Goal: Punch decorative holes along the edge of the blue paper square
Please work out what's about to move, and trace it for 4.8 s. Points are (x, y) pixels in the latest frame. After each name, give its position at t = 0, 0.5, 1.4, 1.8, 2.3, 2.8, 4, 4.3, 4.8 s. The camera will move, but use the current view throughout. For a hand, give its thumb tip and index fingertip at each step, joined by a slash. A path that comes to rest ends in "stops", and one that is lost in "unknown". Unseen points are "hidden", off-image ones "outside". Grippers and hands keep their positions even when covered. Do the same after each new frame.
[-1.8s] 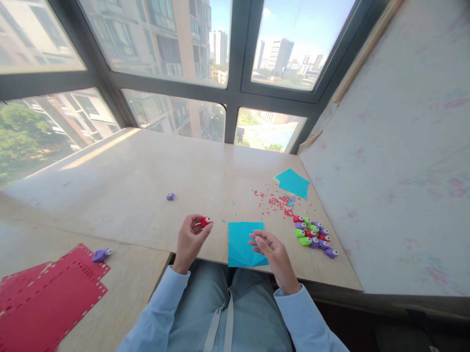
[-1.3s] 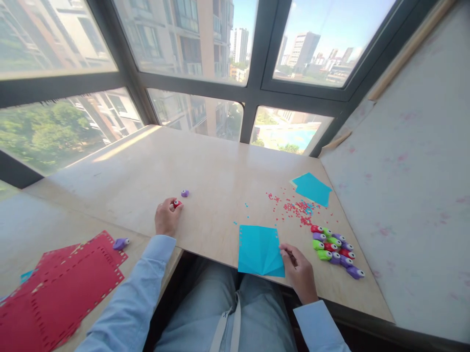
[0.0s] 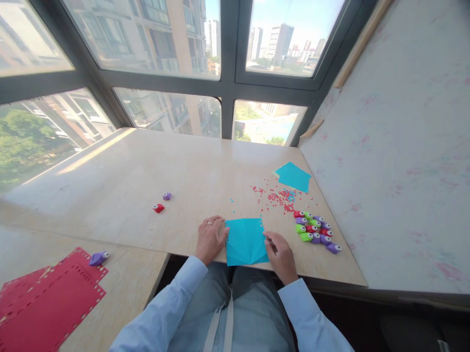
small red craft punch: (158, 207) (158, 207) (158, 207) (158, 207) (158, 207) (158, 207) (176, 216) (198, 224) (212, 230)
left hand: (227, 228)/(225, 221) (231, 232)/(230, 223) (225, 228)/(227, 220) (215, 225)/(220, 220) (199, 213)/(200, 210) (201, 214)/(203, 211) (177, 218)/(177, 217) (202, 227)/(198, 223) (212, 234)/(219, 229)
right hand: (268, 240)/(262, 234) (268, 241)/(263, 235) (268, 239)/(262, 236) (268, 239)/(262, 236) (272, 238)/(267, 236) (276, 237)/(274, 233) (237, 265)/(232, 233) (237, 270)/(232, 239) (232, 270)/(232, 238)

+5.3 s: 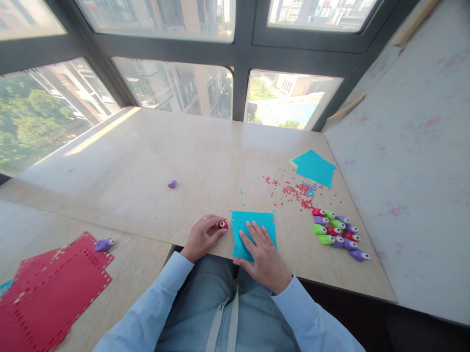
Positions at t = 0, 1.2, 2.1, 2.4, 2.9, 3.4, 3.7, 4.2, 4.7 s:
blue paper square: (253, 236) (253, 236) (246, 232) (247, 237) (253, 234) (249, 239) (253, 232) (252, 225) (252, 225)
right hand: (235, 260)/(240, 232) (229, 255)/(234, 226) (257, 226)/(271, 210) (256, 226)/(254, 219) (260, 216)/(259, 211) (255, 232)/(251, 220) (258, 224)/(258, 218) (257, 215)/(256, 208) (254, 216)/(255, 213)

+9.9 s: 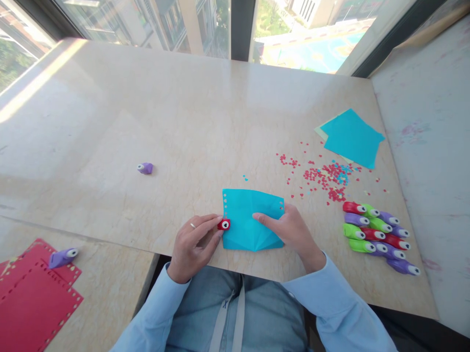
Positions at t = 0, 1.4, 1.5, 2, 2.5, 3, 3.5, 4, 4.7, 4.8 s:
left hand: (219, 232)/(225, 220) (232, 223)/(212, 235) (232, 226)/(212, 234) (231, 219)/(214, 229) (232, 225)/(215, 229) (233, 226)/(222, 225) (234, 227)/(218, 223) (230, 224)/(225, 221) (226, 220)/(216, 210) (229, 229)/(223, 208)
right hand: (254, 213)/(262, 213) (253, 213)/(261, 210) (253, 213)/(260, 210) (253, 212)/(257, 203) stops

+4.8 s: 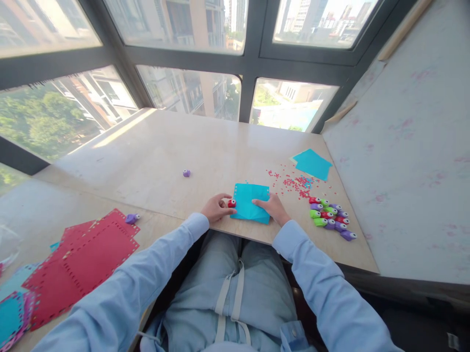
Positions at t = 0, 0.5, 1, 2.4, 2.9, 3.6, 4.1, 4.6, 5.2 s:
small red craft punch: (231, 203) (230, 202) (229, 201) (195, 191) (164, 182) stops
small purple craft punch: (187, 173) (187, 173) (187, 173) (187, 173) (187, 173) (190, 177) (225, 205) stops
left hand: (236, 208)/(232, 199) (235, 207)/(234, 201) (235, 206)/(233, 202) (201, 193)/(197, 192) (169, 186)/(164, 181) (188, 179)/(190, 179) (226, 210)/(226, 205) (239, 197)/(239, 193) (241, 197)/(240, 193)

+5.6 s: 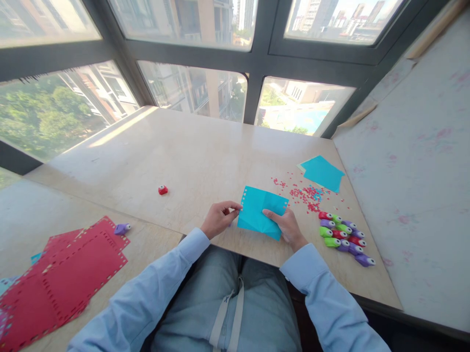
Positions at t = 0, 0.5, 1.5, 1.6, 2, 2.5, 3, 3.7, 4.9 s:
blue paper square: (262, 211) (262, 211) (261, 212) (261, 212) (264, 215) (262, 236) (271, 248) (275, 244) (283, 246)
left hand: (240, 212)/(241, 210) (238, 212)/(241, 210) (235, 213)/(240, 212) (236, 213)/(240, 212) (244, 213)/(245, 211) (256, 231)/(257, 227) (276, 253)/(276, 244) (276, 252)/(272, 243) (240, 199)/(245, 191)
right hand: (265, 211)/(266, 203) (265, 211)/(265, 204) (265, 212)/(265, 203) (265, 212)/(265, 203) (271, 215)/(269, 207) (280, 246)/(280, 233) (280, 244)/(276, 251) (280, 248)/(275, 252) (294, 245)/(291, 251)

